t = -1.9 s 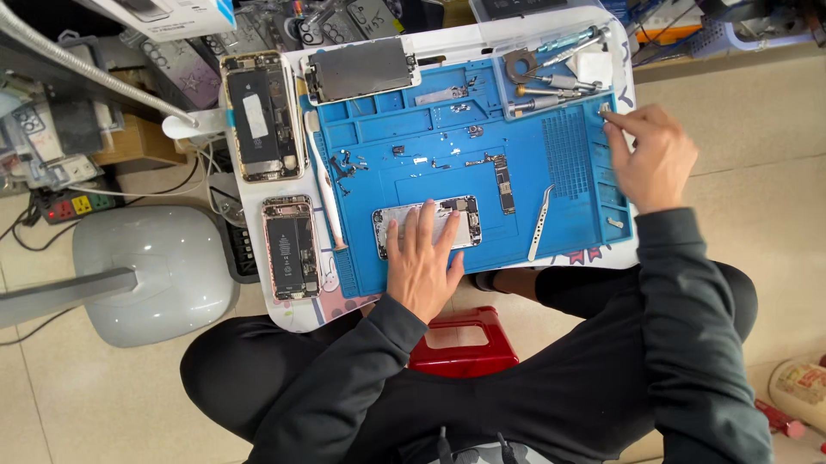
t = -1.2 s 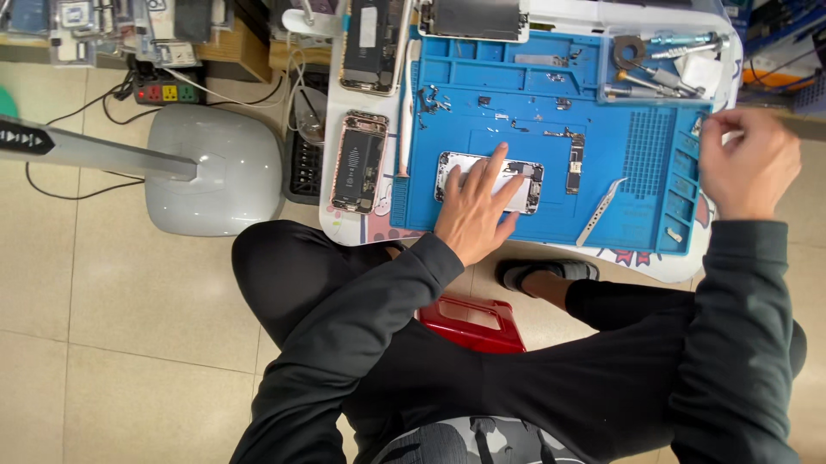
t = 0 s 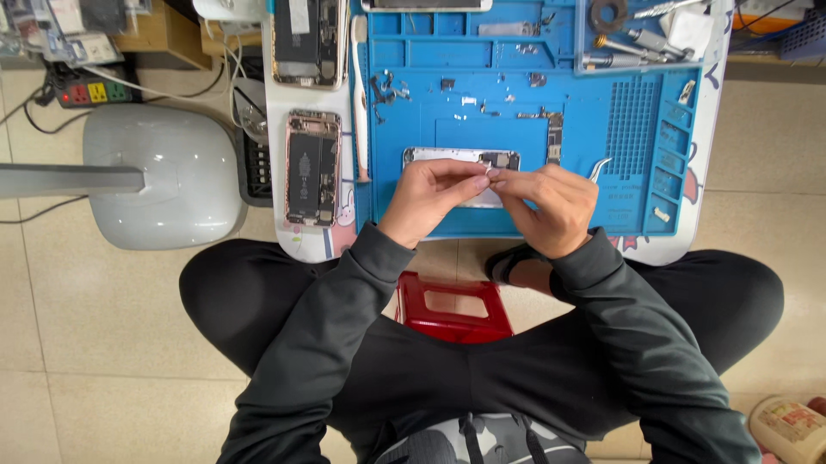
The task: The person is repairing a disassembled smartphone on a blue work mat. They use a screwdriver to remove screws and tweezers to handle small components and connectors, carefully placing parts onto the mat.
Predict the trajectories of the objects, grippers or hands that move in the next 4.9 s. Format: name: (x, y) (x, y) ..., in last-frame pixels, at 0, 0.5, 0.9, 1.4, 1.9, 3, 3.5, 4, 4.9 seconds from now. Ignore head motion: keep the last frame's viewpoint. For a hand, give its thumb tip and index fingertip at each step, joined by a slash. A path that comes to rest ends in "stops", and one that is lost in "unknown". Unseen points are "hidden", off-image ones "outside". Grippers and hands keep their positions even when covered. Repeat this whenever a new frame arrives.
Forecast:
small metal bracket: (490, 174) (482, 162) (473, 160) (477, 159) (479, 158) (484, 159) stops
left hand: (488, 182)/(488, 166) (476, 167)/(474, 152) (465, 155)/(470, 149) (467, 152)/(474, 151) (465, 164)/(467, 158) (481, 167)/(476, 164) stops
right hand: (496, 175)/(490, 186) (495, 167)/(491, 171) (487, 159)/(486, 159) (491, 158)/(492, 161) (492, 158)/(493, 159) (502, 157)/(497, 160) (503, 160)/(502, 160) (506, 172)/(504, 162) (506, 163)/(502, 156)

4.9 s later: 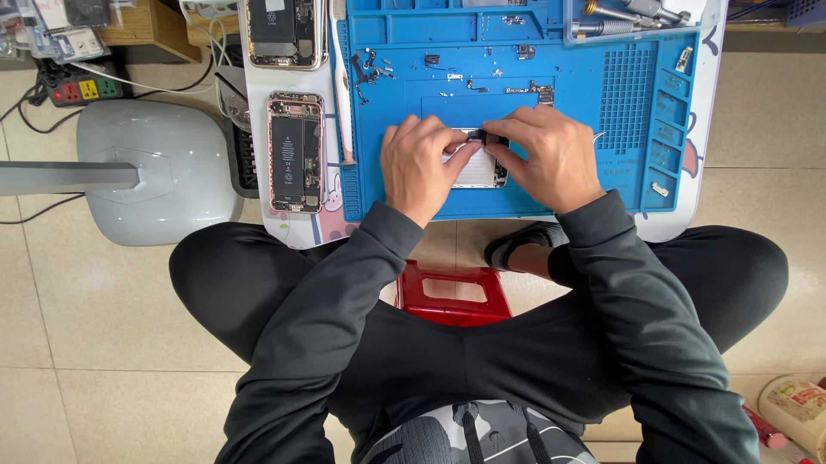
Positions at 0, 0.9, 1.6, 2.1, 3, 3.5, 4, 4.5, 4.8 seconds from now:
left hand: (474, 142)/(464, 141) (473, 140)/(465, 138) (472, 136)/(468, 137) (472, 136)/(467, 140) (480, 152)/(468, 145) (493, 175)/(477, 147) (485, 177)/(482, 146) (481, 182)/(483, 143) (485, 185)/(481, 143)
right hand: (494, 137)/(490, 129) (494, 140)/(487, 146) (492, 141)/(485, 145) (494, 136)/(492, 133) (494, 134)/(493, 132) (493, 134)/(495, 133) (494, 134)/(496, 132) (511, 132)/(504, 129) (609, 140)/(592, 127)

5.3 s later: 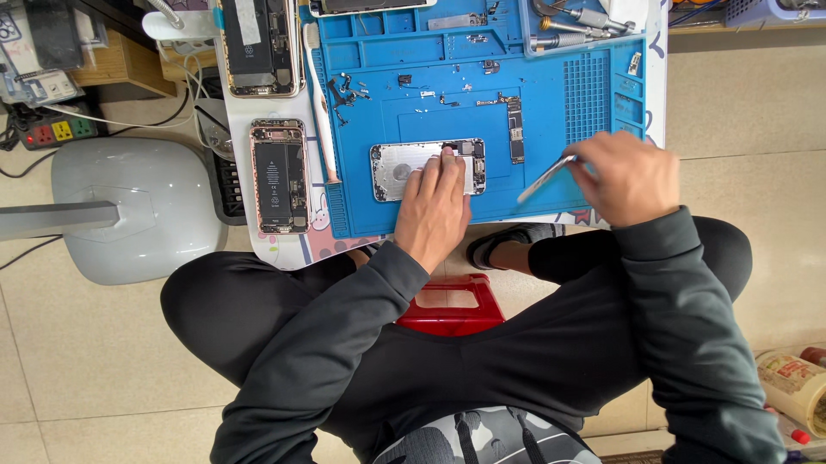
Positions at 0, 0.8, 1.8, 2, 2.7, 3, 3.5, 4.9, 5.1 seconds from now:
curved metal tweezers: (546, 178) (594, 107) (608, 85) (609, 84) (598, 82) (594, 84) (576, 93) (483, 127) (481, 128)
right hand: (574, 153)/(574, 154) (574, 96)/(574, 86) (559, 83)/(556, 85) (558, 84)/(557, 85) (560, 88)/(556, 89) (558, 89)/(554, 89) (546, 99)/(541, 105) (485, 142)/(480, 145) (481, 144)/(477, 148)

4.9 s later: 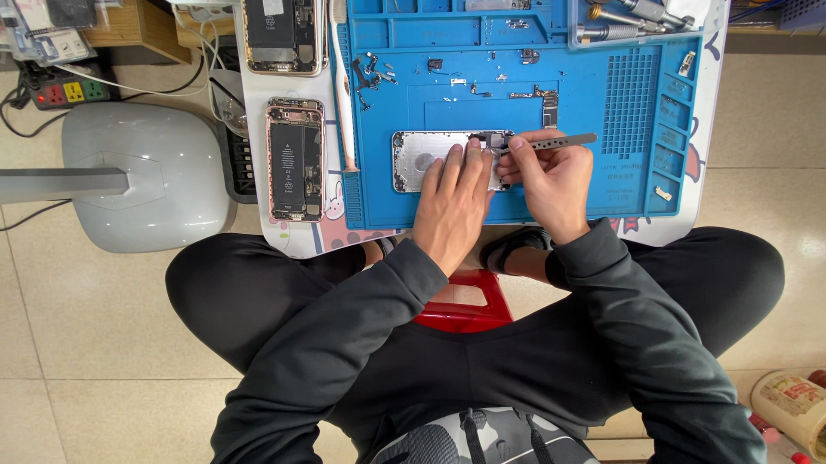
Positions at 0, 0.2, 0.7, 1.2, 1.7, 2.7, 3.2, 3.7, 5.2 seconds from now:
curved metal tweezers: (549, 143) (544, 143) (546, 145) (544, 145) (545, 152) (531, 162) (521, 183) stops
right hand: (516, 139)/(510, 142) (512, 141)/(507, 145) (514, 142)/(509, 144) (512, 141)/(509, 144) (516, 144)/(512, 145) (509, 150)/(503, 149) (499, 162)/(496, 160) stops

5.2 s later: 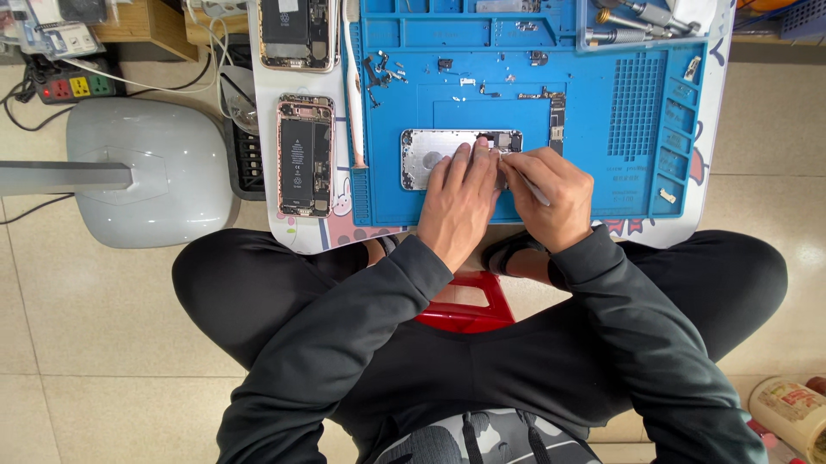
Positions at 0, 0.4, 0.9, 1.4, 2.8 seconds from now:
curved metal tweezers: (528, 183) (535, 167) (535, 167) (539, 169) (585, 189)
right hand: (506, 163)/(500, 160) (514, 154)/(508, 150) (513, 155)/(508, 152) (513, 154)/(506, 150) (621, 152)/(604, 133)

